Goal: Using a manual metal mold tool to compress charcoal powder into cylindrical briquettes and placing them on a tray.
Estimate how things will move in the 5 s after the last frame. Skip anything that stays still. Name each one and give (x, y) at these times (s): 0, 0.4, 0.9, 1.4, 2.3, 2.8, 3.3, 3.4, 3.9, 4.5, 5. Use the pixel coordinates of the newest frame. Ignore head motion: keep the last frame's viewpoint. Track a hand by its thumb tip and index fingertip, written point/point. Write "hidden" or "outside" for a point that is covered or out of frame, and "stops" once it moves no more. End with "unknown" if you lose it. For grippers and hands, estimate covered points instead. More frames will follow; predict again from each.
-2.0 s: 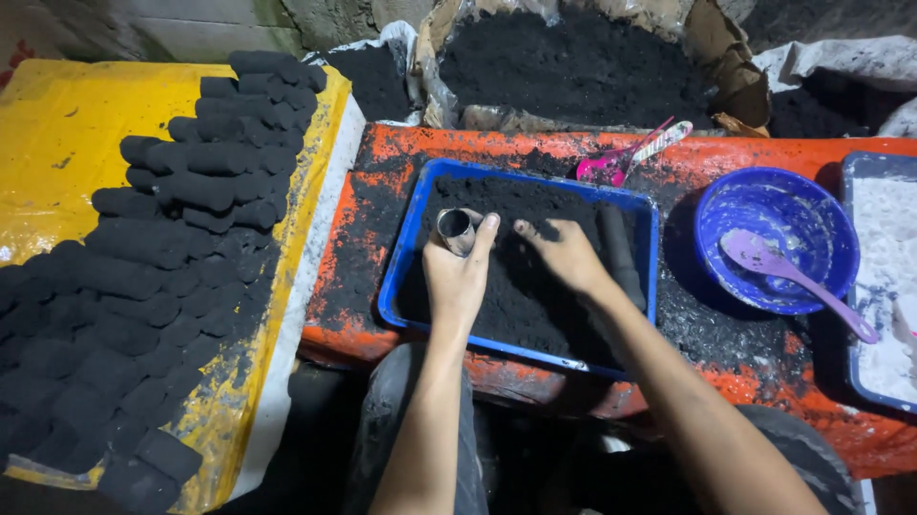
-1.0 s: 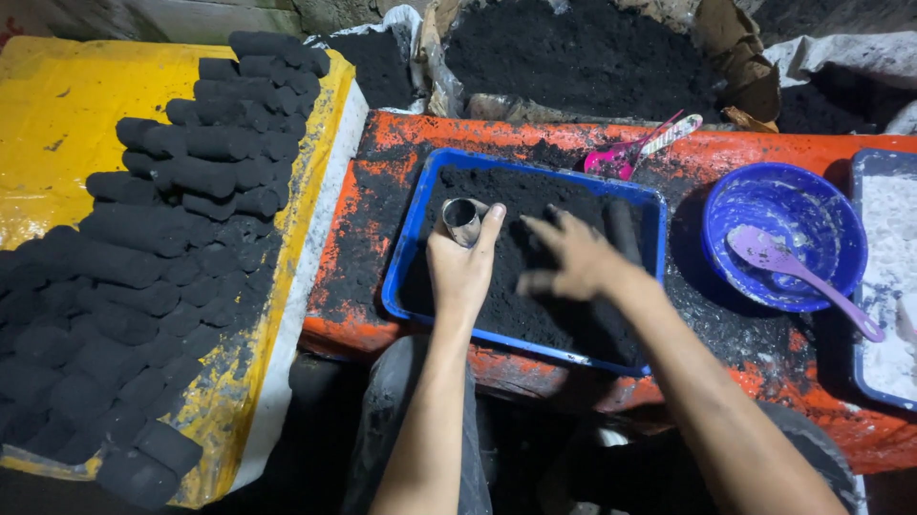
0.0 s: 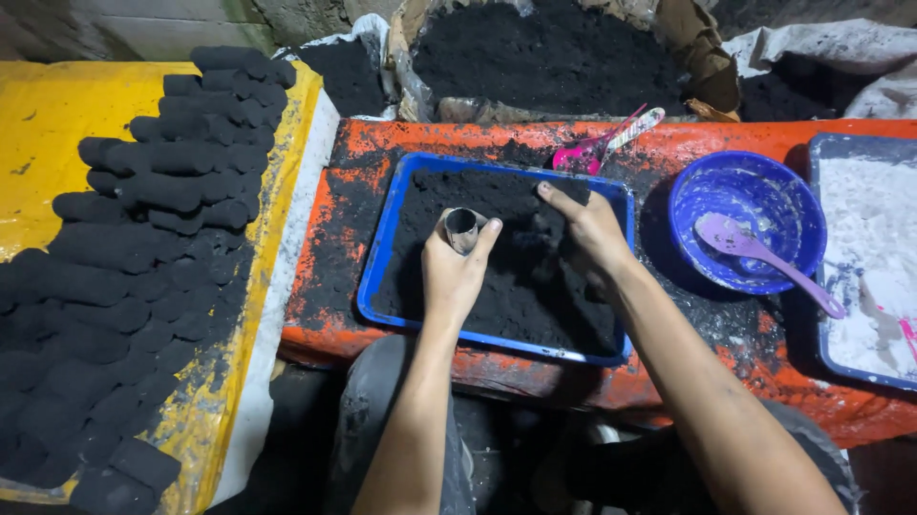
metal tube mold: (461, 230) (450, 229) (443, 227) (424, 229) (435, 229) (437, 229) (437, 228) (444, 224) (438, 222) (484, 234) (527, 242)
left hand: (495, 222)/(481, 226) (486, 219)/(474, 223) (477, 215)/(466, 219) (457, 220)/(445, 221) (472, 220)/(459, 222) (473, 218)/(459, 223) (474, 218)/(461, 223) (481, 216)/(470, 218) (472, 207)/(463, 210) (519, 229)/(499, 230) (549, 259)/(540, 240)
right hand: (541, 186)/(543, 197) (526, 209)/(532, 210) (505, 259)/(507, 209) (480, 298)/(470, 270) (542, 205)/(547, 215) (530, 237)/(534, 225) (502, 329)/(500, 229) (486, 317)/(487, 233) (496, 228)/(499, 236) (544, 187)/(551, 208) (547, 179)/(546, 176)

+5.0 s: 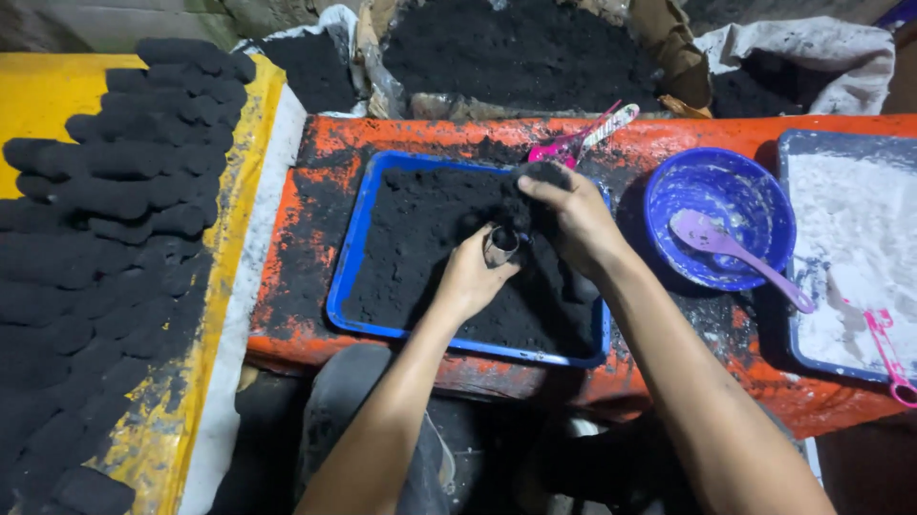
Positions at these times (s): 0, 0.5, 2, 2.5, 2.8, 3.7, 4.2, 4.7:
metal tube mold: (500, 246) (493, 245) (501, 254) (486, 248) (459, 240) (501, 255) (497, 254) (494, 247)
left hand: (522, 263)/(513, 243) (514, 262)/(506, 238) (511, 278)/(492, 255) (494, 274)/(480, 247) (477, 258)/(453, 245) (508, 280)/(493, 247) (497, 266)/(486, 254) (493, 270)/(480, 246)
right hand: (518, 182)/(517, 178) (525, 161)/(508, 181) (548, 147)/(527, 171) (502, 221)/(501, 206) (455, 339)/(475, 263) (542, 170)/(540, 185) (516, 175)/(513, 190) (516, 214)/(507, 204)

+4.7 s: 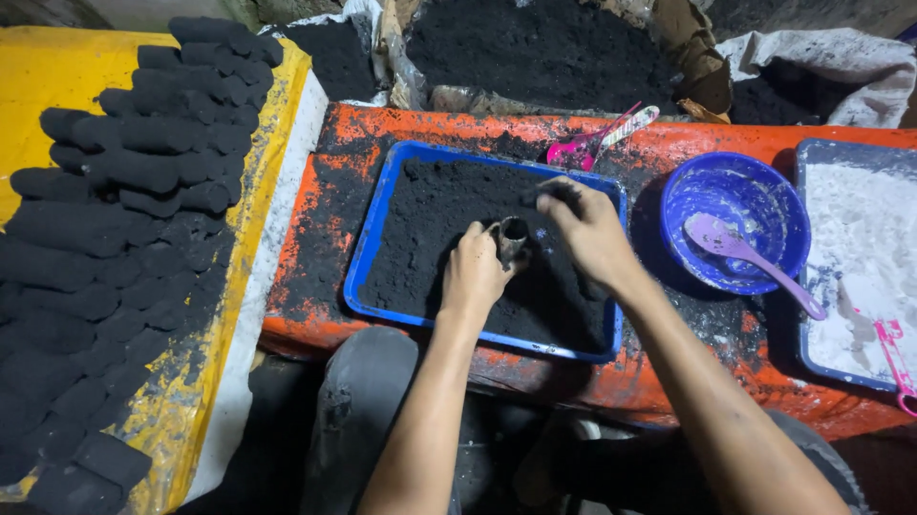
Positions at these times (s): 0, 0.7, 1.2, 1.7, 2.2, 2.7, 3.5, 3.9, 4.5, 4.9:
metal tube mold: (510, 239) (494, 234) (501, 237) (501, 240) (474, 227) (477, 229) (503, 249) (487, 237) (496, 234) (507, 243)
left hand: (508, 262)/(496, 237) (511, 251)/(484, 233) (508, 259)/(488, 233) (497, 265)/(485, 234) (490, 251)/(465, 238) (499, 245)/(467, 240) (501, 261)/(492, 244) (501, 258)/(476, 248) (513, 253)/(485, 243) (511, 267)/(492, 237)
right hand: (537, 205)/(528, 195) (555, 318)/(535, 302) (556, 207)/(552, 205) (527, 196)/(521, 205) (473, 322)/(492, 247) (518, 271)/(522, 255) (540, 156)/(524, 169) (512, 219)/(520, 176) (532, 238)/(533, 231) (564, 158)/(557, 173)

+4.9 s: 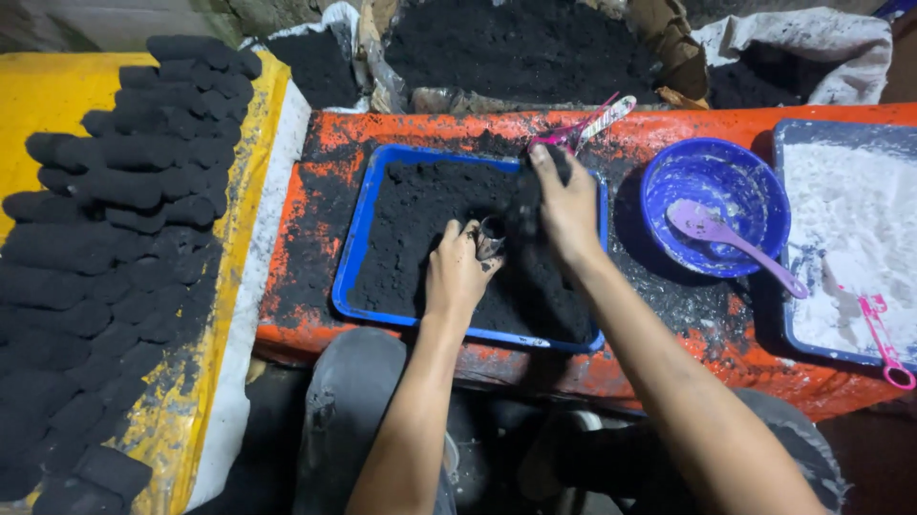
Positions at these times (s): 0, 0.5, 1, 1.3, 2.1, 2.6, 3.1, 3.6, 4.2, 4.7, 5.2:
metal tube mold: (490, 237) (485, 243) (480, 249) (481, 250) (484, 251) (486, 247) (489, 238) (499, 247) (496, 263) (497, 256) (497, 253)
black plunger rod: (566, 229) (566, 229) (566, 229) (566, 229) (566, 229) (566, 229) (566, 222) (574, 204) (497, 232) (474, 224) (492, 221)
left hand: (495, 261)/(476, 232) (484, 248)/(474, 248) (476, 255)/(470, 230) (475, 256)/(466, 233) (488, 260)/(476, 232) (475, 264)/(475, 234) (498, 265)/(476, 232) (506, 269)/(486, 245) stops
right hand: (536, 151)/(530, 166) (519, 146)/(498, 164) (471, 248)/(476, 247) (454, 235)/(486, 271) (492, 247)/(498, 231) (480, 271)/(486, 259) (555, 261)/(570, 224) (554, 217)/(588, 207) (533, 231)/(545, 219) (509, 210)/(494, 210) (531, 212)/(543, 204)

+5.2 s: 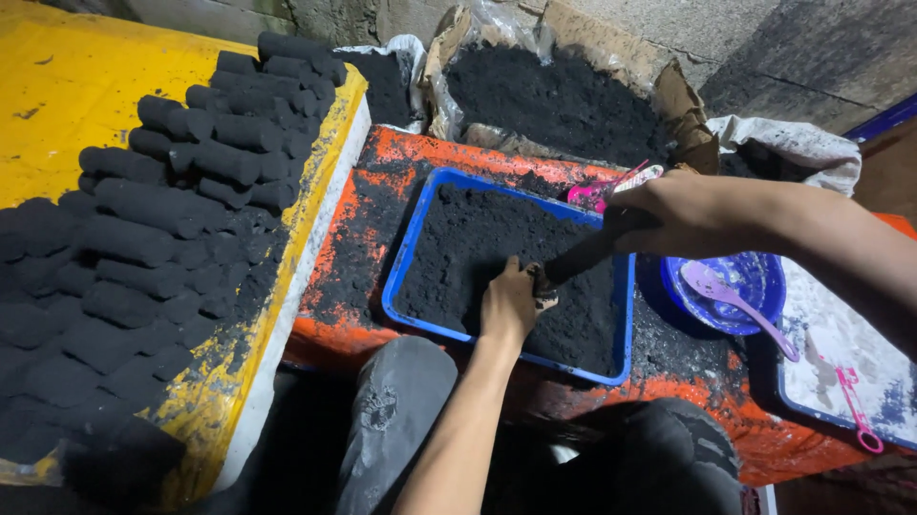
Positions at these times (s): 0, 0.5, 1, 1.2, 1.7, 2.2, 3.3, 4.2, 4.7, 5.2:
metal tube mold: (540, 283) (538, 281) (547, 289) (550, 287) (544, 277) (544, 276) (573, 280) (570, 307) (572, 314) (582, 319)
black plunger rod: (587, 250) (567, 258) (581, 264) (587, 260) (566, 246) (566, 253) (631, 321) (580, 388) (585, 387) (587, 381)
left hand: (542, 301)/(534, 278) (549, 299)/(533, 284) (546, 302)/(540, 273) (564, 296)/(544, 270) (567, 291)/(554, 292) (567, 280)/(551, 289) (549, 270)/(526, 248) (580, 291)/(573, 297) (583, 296)/(574, 302) (593, 303)/(584, 307)
right hand: (618, 248)/(627, 243) (573, 266)/(581, 256) (569, 272)/(621, 269) (582, 252)/(643, 260) (577, 253)/(603, 244) (567, 258)/(588, 245) (637, 328)/(641, 341) (569, 401)/(602, 373) (570, 392)/(607, 360) (573, 376)/(609, 345)

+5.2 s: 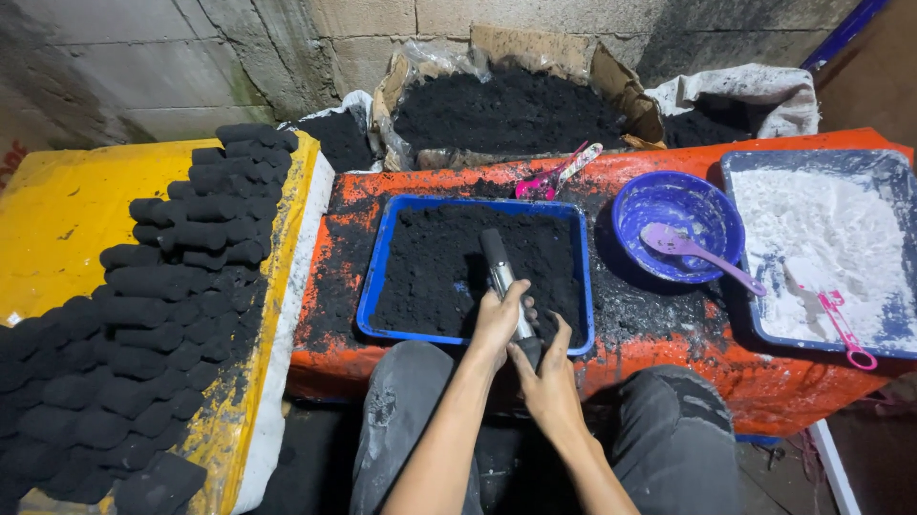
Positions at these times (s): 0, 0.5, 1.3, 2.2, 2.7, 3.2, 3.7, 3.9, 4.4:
metal tube mold: (510, 296) (500, 294) (518, 225) (539, 223) stops
black plunger rod: (530, 351) (499, 363) (553, 264) (563, 263) (566, 271) (569, 279) (569, 279) (569, 279) hidden
cylindrical charcoal briquette: (493, 246) (503, 251) (479, 228) (514, 249) (524, 256) (508, 279) (505, 280) (505, 282) (517, 257)
left hand: (527, 281)/(524, 287) (526, 288)/(516, 291) (490, 224)/(478, 215) (506, 232)/(512, 251) (516, 241)/(517, 240) (488, 224)/(514, 225) (485, 222)/(514, 224) (483, 232)/(510, 235) (497, 241)/(503, 239)
right hand: (514, 349)/(549, 315) (539, 310)/(539, 311) (533, 263)/(536, 260) (535, 257)/(551, 230) (530, 261)/(531, 247) (501, 277)/(499, 263) (500, 288)/(498, 267) (500, 289)/(499, 269) (514, 256)/(521, 247)

